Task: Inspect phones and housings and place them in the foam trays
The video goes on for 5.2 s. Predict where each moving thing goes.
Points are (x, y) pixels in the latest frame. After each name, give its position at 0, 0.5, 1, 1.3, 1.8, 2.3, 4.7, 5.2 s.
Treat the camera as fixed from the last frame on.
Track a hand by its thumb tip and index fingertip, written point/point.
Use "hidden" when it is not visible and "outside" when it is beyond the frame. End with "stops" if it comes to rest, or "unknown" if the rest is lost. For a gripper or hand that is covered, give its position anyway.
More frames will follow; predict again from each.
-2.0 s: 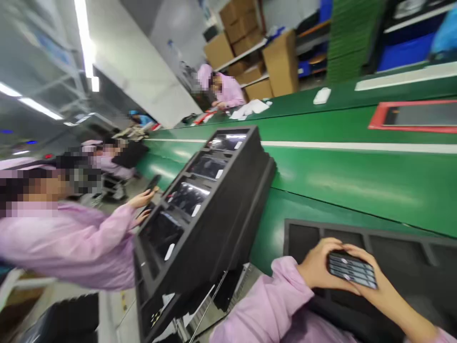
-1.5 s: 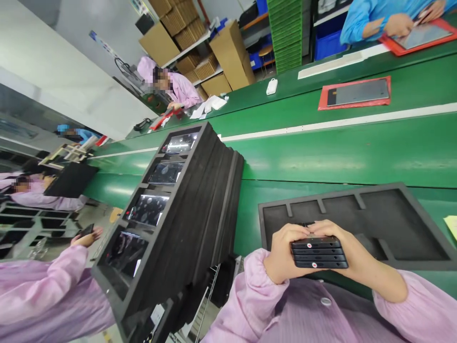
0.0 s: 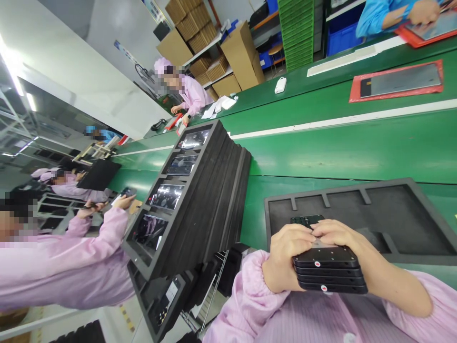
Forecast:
stack of dark phones: (328, 267) (326, 268) (324, 260) (326, 259) (328, 258) (332, 266) (332, 288) (352, 299)
left hand: (323, 264)/(317, 251) (326, 275)/(316, 253) (333, 282)/(314, 245) (324, 262)/(315, 245) (338, 277)/(318, 244) (329, 266)/(321, 253) outside/(335, 281) (365, 326)/(343, 284)

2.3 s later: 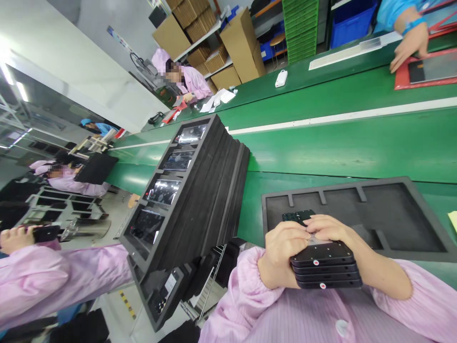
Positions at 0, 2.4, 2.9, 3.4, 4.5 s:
stack of dark phones: (324, 263) (323, 283) (342, 295) (330, 278) (312, 247)
left hand: (321, 263)/(314, 250) (363, 340)/(327, 277) (353, 320)/(334, 280) (339, 308)/(324, 265) (332, 275)/(308, 238)

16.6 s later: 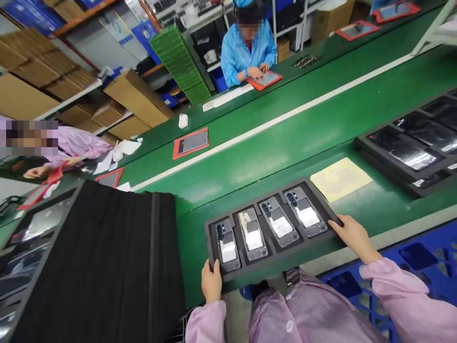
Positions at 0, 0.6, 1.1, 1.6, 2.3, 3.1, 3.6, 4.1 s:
beige tape strip: (243, 221) (242, 220) (241, 224) (241, 224) (241, 224) (241, 224) (241, 224) (245, 239)
left hand: (212, 261)/(209, 259) (210, 261)/(205, 258) (213, 278)/(211, 266) (221, 274)/(228, 265) (231, 259)/(229, 260) (259, 253)/(251, 241) (260, 255)/(251, 238) (256, 251)/(250, 239)
right hand: (329, 220)/(330, 219) (320, 240)/(320, 232) (285, 254)/(282, 241) (255, 266)/(254, 257) (252, 260)/(238, 245) (242, 215)/(244, 216) (238, 214)/(243, 218) (245, 243)/(248, 247)

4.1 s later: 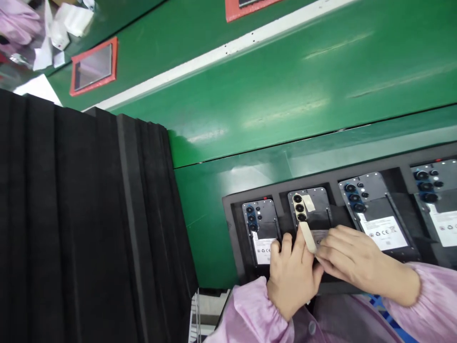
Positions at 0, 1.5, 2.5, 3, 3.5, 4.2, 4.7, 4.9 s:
dark phone with white label: (441, 202) (441, 202) (441, 202) (441, 202) (441, 202) (441, 202) (441, 202) (445, 210)
beige tape strip: (308, 237) (299, 207) stops
left hand: (322, 258)/(308, 232) (329, 244)/(318, 226) (339, 244)/(320, 224) (335, 243)/(317, 226) (370, 257)/(363, 240) (360, 250)/(358, 232) (366, 244)/(362, 233) (366, 244)/(361, 233)
right hand: (321, 257)/(320, 258) (310, 196)/(309, 199) (330, 217)/(321, 216) (302, 188)/(308, 188) (376, 181)/(363, 184) outside outside outside

